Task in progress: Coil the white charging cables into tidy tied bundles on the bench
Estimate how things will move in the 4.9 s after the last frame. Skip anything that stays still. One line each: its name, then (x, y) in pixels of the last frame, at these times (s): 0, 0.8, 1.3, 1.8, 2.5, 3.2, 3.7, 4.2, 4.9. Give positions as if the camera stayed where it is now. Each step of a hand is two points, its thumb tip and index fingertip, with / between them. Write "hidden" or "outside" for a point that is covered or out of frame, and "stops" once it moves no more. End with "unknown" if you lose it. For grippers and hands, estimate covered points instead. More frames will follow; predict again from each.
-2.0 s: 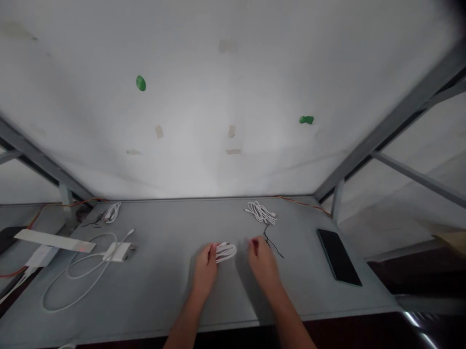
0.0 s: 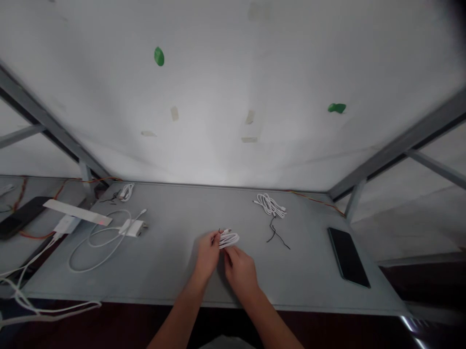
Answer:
white charging cable: (227, 239) (226, 244) (224, 247) (229, 246) (221, 243) (224, 225) stops
black twist tie: (220, 233) (224, 239) (227, 244) (231, 244) (230, 240) (227, 225) stops
left hand: (220, 233)/(226, 234) (220, 250)/(231, 246) (229, 240)/(228, 244) (233, 241)/(232, 240) (223, 233)/(230, 250) (210, 228)/(212, 217) (204, 230)/(208, 216) stops
right hand: (228, 254)/(219, 253) (235, 249)/(224, 247) (233, 253)/(225, 250) (236, 246)/(232, 247) (233, 242)/(230, 234) (240, 228)/(238, 218) (238, 230)/(236, 217) (239, 230)/(239, 217) (240, 230)/(240, 217)

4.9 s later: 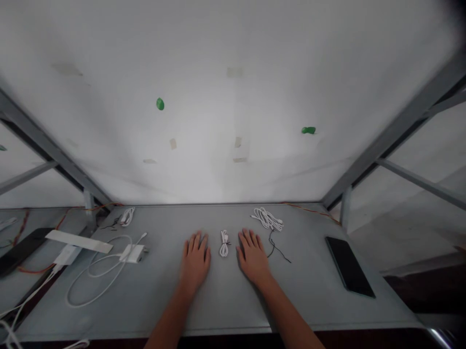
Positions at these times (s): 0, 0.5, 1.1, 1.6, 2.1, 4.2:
white charging cable: (224, 243) (224, 243) (225, 244) (172, 224) (165, 221) (165, 221)
white charging cable: (264, 219) (264, 219) (264, 219) (240, 230) (237, 234) (215, 260)
left hand: (206, 248)/(207, 235) (206, 248)/(207, 235) (212, 260)/(225, 244) (181, 239)/(183, 229) (223, 234)/(222, 239) (164, 247)/(165, 252)

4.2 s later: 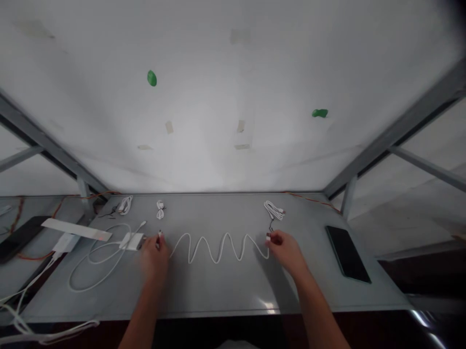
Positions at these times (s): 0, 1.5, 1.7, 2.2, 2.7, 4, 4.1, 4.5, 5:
white charging cable: (216, 248) (225, 242) (220, 243) (221, 240) (226, 241) (226, 239) (227, 242) (225, 244) (226, 238)
black twist tie: hidden hidden (280, 240) (277, 237) (222, 244) (225, 249) (225, 248) (227, 246) (230, 243)
left hand: (163, 235)/(165, 240) (220, 240)/(225, 247) (214, 239)/(219, 242) (216, 237)/(215, 231) (221, 237)/(223, 237) (219, 236)/(222, 236) unknown

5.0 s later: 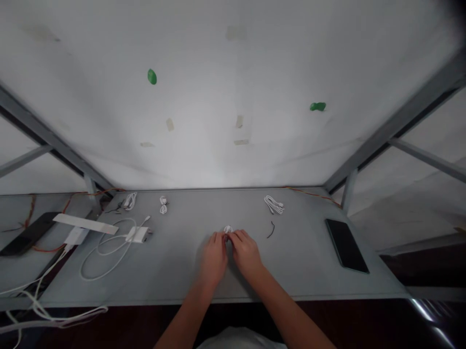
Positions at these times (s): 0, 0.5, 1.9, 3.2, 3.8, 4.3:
black twist tie: (230, 236) (233, 233) (233, 224) stops
left hand: (222, 238)/(227, 238) (227, 235)/(228, 232) (213, 227)/(219, 219) (208, 231)/(208, 219) (208, 231)/(208, 219) (213, 234)/(219, 220)
right hand: (234, 239)/(225, 238) (232, 233)/(229, 236) (239, 224)/(234, 218) (244, 229)/(241, 218) (244, 229)/(242, 217) (249, 225)/(246, 214)

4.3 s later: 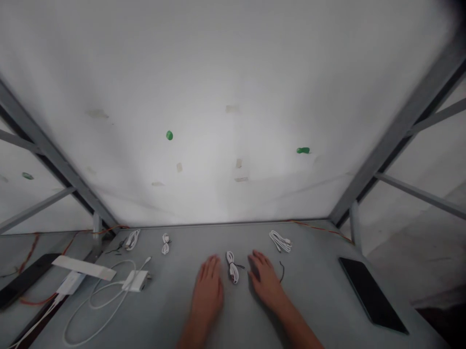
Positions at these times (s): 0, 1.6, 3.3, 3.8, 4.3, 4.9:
white charging cable: (280, 241) (240, 255) (230, 268) (230, 273) (226, 275) (231, 284)
left hand: (217, 278)/(223, 260) (240, 268)/(236, 258) (201, 258)/(206, 270) unknown
right hand: (255, 266)/(252, 252) (239, 250)/(243, 253) (266, 256)/(265, 254) (341, 242)/(347, 248) (284, 254)/(284, 256) (238, 271)/(234, 269)

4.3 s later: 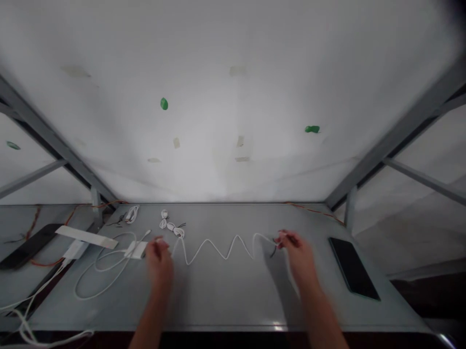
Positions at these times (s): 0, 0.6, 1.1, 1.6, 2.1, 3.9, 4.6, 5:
white charging cable: (222, 249) (226, 257) (226, 257) (224, 252) (231, 250) (234, 244) (236, 253) (231, 256)
black twist tie: (275, 249) (275, 249) (275, 249) (275, 249) (275, 249) (225, 244) (228, 247) hidden
left hand: (161, 239)/(163, 238) (222, 246)/(228, 244) (222, 245)/(227, 244) (175, 238)/(174, 240) (222, 248)/(227, 252) (230, 239)/(234, 249) (231, 245)/(233, 247) (225, 251)/(231, 254)
right hand: (279, 233)/(278, 234) (234, 246)/(230, 244) (234, 247)/(231, 245) (274, 243)/(274, 243) (230, 254)/(233, 248) (236, 250)/(236, 248) (238, 264)/(230, 265) (237, 261)/(230, 264)

